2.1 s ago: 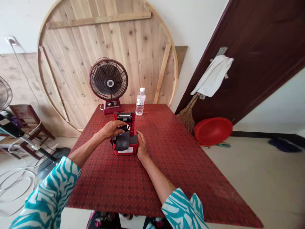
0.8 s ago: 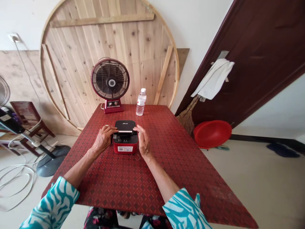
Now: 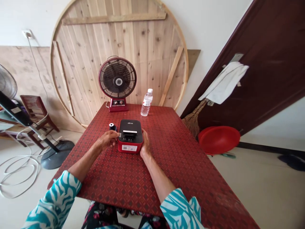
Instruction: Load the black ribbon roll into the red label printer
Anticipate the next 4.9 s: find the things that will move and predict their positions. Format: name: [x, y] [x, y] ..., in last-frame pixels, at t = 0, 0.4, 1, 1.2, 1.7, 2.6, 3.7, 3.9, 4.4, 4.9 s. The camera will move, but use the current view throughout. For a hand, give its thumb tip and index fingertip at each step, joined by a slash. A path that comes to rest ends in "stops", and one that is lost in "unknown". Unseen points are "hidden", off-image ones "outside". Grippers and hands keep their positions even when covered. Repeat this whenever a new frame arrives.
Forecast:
black ribbon roll: hidden hidden [130, 133] [130, 133] [131, 131] [107, 136] [113, 140] stops
black ribbon roll: [112, 127] [112, 127] [112, 127] [112, 127] [112, 127] [112, 127] [131, 128] [130, 129] [129, 133] hidden
left hand: [121, 133]/[117, 136] [120, 134]/[117, 136] [121, 135]/[116, 136] [122, 127]/[120, 130] [130, 132]/[133, 135] [108, 137]/[106, 134] [131, 129]/[134, 125] [130, 130]/[134, 128] [133, 130]/[134, 131] [129, 142]/[132, 141]
right hand: [144, 133]/[141, 129] [144, 133]/[140, 130] [144, 133]/[141, 129] [144, 133]/[141, 129] [143, 133]/[140, 129] [143, 133]/[140, 130] [143, 133]/[140, 129] [143, 133]/[140, 129] [146, 128]/[143, 124] [149, 120]/[145, 114]

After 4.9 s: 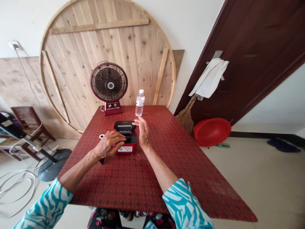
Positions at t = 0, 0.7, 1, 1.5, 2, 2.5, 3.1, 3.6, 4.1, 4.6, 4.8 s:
black ribbon roll: [102, 139] [102, 139] [102, 139] [102, 139] [102, 139] [102, 139] [102, 139] [102, 139] [102, 139] [99, 136] [119, 126]
black ribbon roll: hidden hidden hidden hidden [126, 130] [127, 130] [126, 133] [111, 120] [110, 133] stops
left hand: [124, 144]/[127, 143] [110, 136]/[116, 133] [115, 136]/[112, 135] [117, 138]/[112, 142] [116, 138]/[111, 141] [123, 127]/[126, 128] [124, 135]/[127, 135] [110, 122]/[110, 116] [105, 131]/[105, 126] [104, 139]/[104, 134] [117, 131]/[120, 125]
right hand: [141, 120]/[137, 115] [146, 131]/[144, 125] [140, 134]/[137, 131] stops

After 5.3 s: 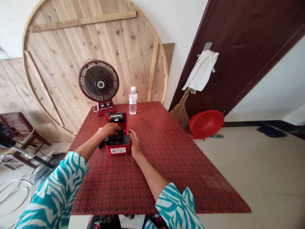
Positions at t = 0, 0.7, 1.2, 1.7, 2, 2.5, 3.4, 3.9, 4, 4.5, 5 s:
black ribbon roll: [118, 133] hidden hidden hidden hidden hidden [114, 134] [118, 133] [118, 133] [117, 134] [116, 125]
left hand: [117, 134]/[122, 133] [109, 139]/[114, 136] [103, 140]/[110, 136] [107, 137]/[104, 142] [108, 138]/[104, 144] [109, 139]/[104, 143] [115, 132]/[118, 134] [118, 132]/[122, 133] [118, 133]/[122, 133] [120, 133]/[121, 135] [115, 128]/[118, 124]

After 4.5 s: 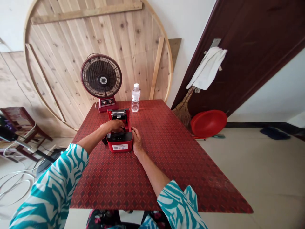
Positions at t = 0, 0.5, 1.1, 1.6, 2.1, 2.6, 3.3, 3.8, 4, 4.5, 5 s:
black ribbon roll: [120, 130] [119, 121] [99, 137] [102, 139] stops
black ribbon roll: [105, 141] [105, 141] [105, 141] [99, 127] [113, 125] [121, 128] [118, 133] hidden hidden hidden hidden
left hand: [121, 130]/[122, 132] [117, 125]/[119, 120] [101, 136]/[100, 133] [104, 128]/[103, 125] [114, 128]/[116, 123] [117, 129]/[122, 128] [120, 134]/[123, 134] [103, 134]/[112, 130] [103, 136]/[112, 132] [108, 134]/[107, 133] [109, 135]/[105, 141]
right hand: [133, 131]/[130, 127] [132, 131]/[130, 127] [132, 131]/[131, 128] [132, 131]/[131, 128] [132, 131]/[130, 127] [132, 131]/[130, 127] [133, 109]/[131, 107] [134, 130]/[129, 126] [133, 133]/[129, 127] [135, 128]/[133, 125] [134, 130]/[131, 126]

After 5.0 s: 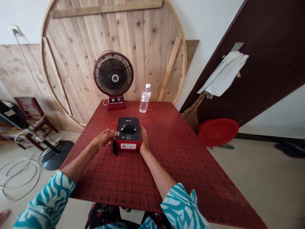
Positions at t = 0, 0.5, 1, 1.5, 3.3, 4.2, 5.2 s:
black ribbon roll: [111, 135] [111, 135] [111, 135] [111, 135] [111, 135] [126, 128] hidden
black ribbon roll: hidden [128, 128] [127, 127] [127, 128] [110, 119] [113, 126] [113, 126]
left hand: [118, 133]/[114, 138] [118, 134]/[113, 137] [124, 125]/[128, 126] [127, 130]/[130, 131] [107, 123]/[108, 118] [126, 131]/[130, 132] [113, 123]/[118, 115]
right hand: [142, 130]/[139, 126] [142, 130]/[139, 126] [141, 130]/[138, 126] [142, 130]/[138, 125] [141, 130]/[138, 126] [142, 127]/[140, 123] [144, 115]/[139, 113]

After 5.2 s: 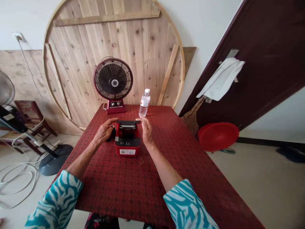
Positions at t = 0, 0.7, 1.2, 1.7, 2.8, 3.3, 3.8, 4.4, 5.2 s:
black ribbon roll: hidden hidden hidden [127, 136] [128, 133] [101, 134] [105, 139] stops
black ribbon roll: [112, 134] [112, 134] [112, 134] [112, 134] [112, 134] [112, 134] [112, 130] [129, 128] [130, 135]
left hand: [112, 128]/[118, 119] [112, 138]/[118, 136] [117, 138]/[113, 140] [117, 139]/[113, 139] [127, 136]/[131, 135] [102, 136]/[100, 131] [112, 131]/[112, 128] [126, 132]/[129, 127] [128, 136]/[130, 136]
right hand: [143, 121]/[138, 118] [143, 137]/[138, 131] [141, 134]/[138, 130] [141, 134]/[138, 130] [141, 134]/[137, 130] [141, 134]/[138, 130] [140, 134]/[138, 130] [141, 134]/[138, 130] [143, 117]/[140, 113]

